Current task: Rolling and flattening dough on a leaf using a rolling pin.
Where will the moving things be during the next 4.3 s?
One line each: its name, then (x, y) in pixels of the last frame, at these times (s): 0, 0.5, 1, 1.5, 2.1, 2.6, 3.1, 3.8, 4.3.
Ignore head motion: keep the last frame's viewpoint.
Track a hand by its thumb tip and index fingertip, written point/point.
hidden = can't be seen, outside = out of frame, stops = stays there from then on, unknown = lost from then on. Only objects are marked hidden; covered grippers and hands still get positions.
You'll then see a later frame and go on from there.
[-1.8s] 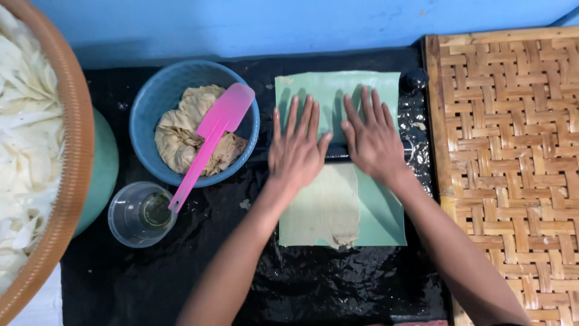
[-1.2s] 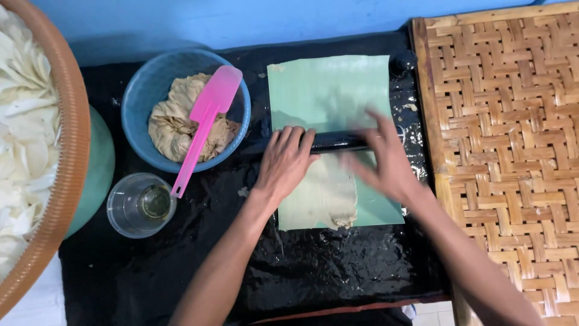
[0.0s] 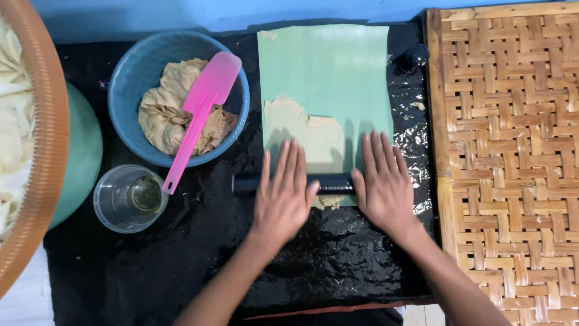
black rolling pin: (321, 184) (323, 180) (320, 205) (319, 230) (323, 247) (329, 245) (329, 245) (337, 252) (335, 220)
small piece of dough: hidden hidden hidden hidden (328, 243) (361, 203) (352, 195) (344, 215) (344, 215)
left hand: (319, 181)/(300, 145) (319, 167)/(299, 134) (313, 224)/(301, 192) (304, 252)/(294, 224) (301, 258)/(297, 255) (305, 262)/(300, 251) (308, 258)/(302, 246) (327, 268)/(326, 239) (326, 235)/(319, 206)
right hand: (355, 169)/(368, 134) (354, 154)/(369, 122) (355, 210)/(371, 179) (363, 244)/(366, 220) (342, 241)/(341, 226) (370, 200)/(361, 190) (354, 187)/(348, 175) (380, 217)/(391, 193) (365, 214)/(372, 181)

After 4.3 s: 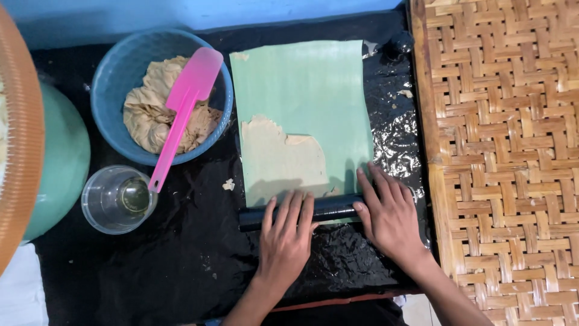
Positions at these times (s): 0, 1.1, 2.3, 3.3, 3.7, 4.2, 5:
black rolling pin: (327, 209) (319, 183) (322, 189) (319, 169) (317, 158) (323, 197) (325, 188)
left hand: (318, 224)/(309, 196) (316, 197)/(309, 170) (331, 188)/(305, 152) (324, 149)/(301, 115) (313, 131)/(290, 100) (326, 217)/(309, 185) (330, 202)/(311, 163)
right hand: (356, 202)/(362, 169) (366, 146)/(364, 139) (351, 169)/(362, 136) (346, 136)/(357, 108) (345, 114)/(353, 92) (357, 202)/(372, 169) (353, 189)/(372, 154)

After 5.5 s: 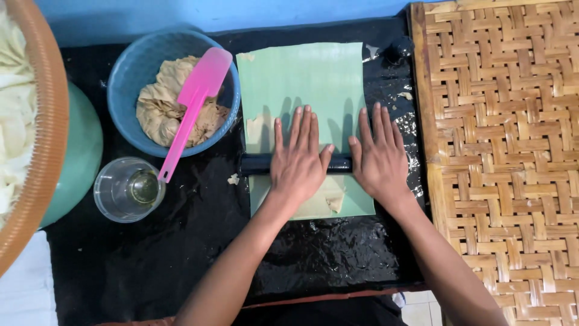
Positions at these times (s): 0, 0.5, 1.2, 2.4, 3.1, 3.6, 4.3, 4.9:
black rolling pin: (326, 163) (325, 182) (324, 211) (328, 252) (332, 248) (331, 205) (328, 193) (329, 164)
tiny dough scrap: hidden hidden hidden (335, 241) (343, 194) hidden hidden hidden
left hand: (332, 146)/(312, 114) (327, 161)/(307, 124) (319, 217)/(301, 183) (308, 266)/(307, 256) (317, 259)/(321, 237) (322, 219)/(321, 193) (331, 191)/(310, 155) (328, 131)/(304, 95)
right hand: (353, 139)/(366, 110) (355, 148)/(374, 119) (360, 210)/(377, 179) (343, 243)/(343, 228) (356, 201)/(353, 190) (370, 187)/(373, 172) (363, 158)/(373, 129) (372, 104)/(381, 88)

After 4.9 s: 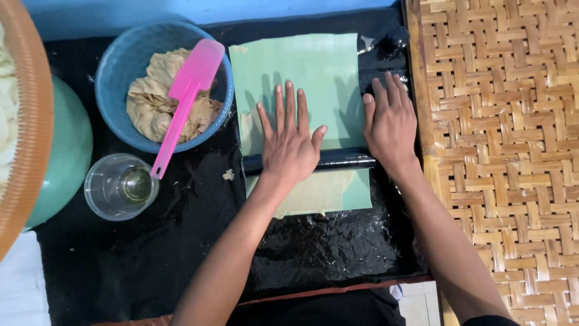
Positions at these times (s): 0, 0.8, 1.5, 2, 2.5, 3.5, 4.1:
black rolling pin: (326, 159) (326, 191) (284, 133) (281, 123) (286, 127) (294, 143) (290, 123)
left hand: (324, 125)/(299, 89) (310, 210)/(305, 182) (270, 142)/(251, 116) (257, 143)/(253, 120) (275, 140)/(249, 108) (281, 162)/(267, 131) (282, 130)/(256, 98)
right hand: (368, 97)/(377, 81) (332, 165)/(336, 142) (294, 120)/(292, 87) (286, 97)/(285, 60) (293, 109)/(296, 75) (302, 137)/(310, 105) (291, 106)/(295, 67)

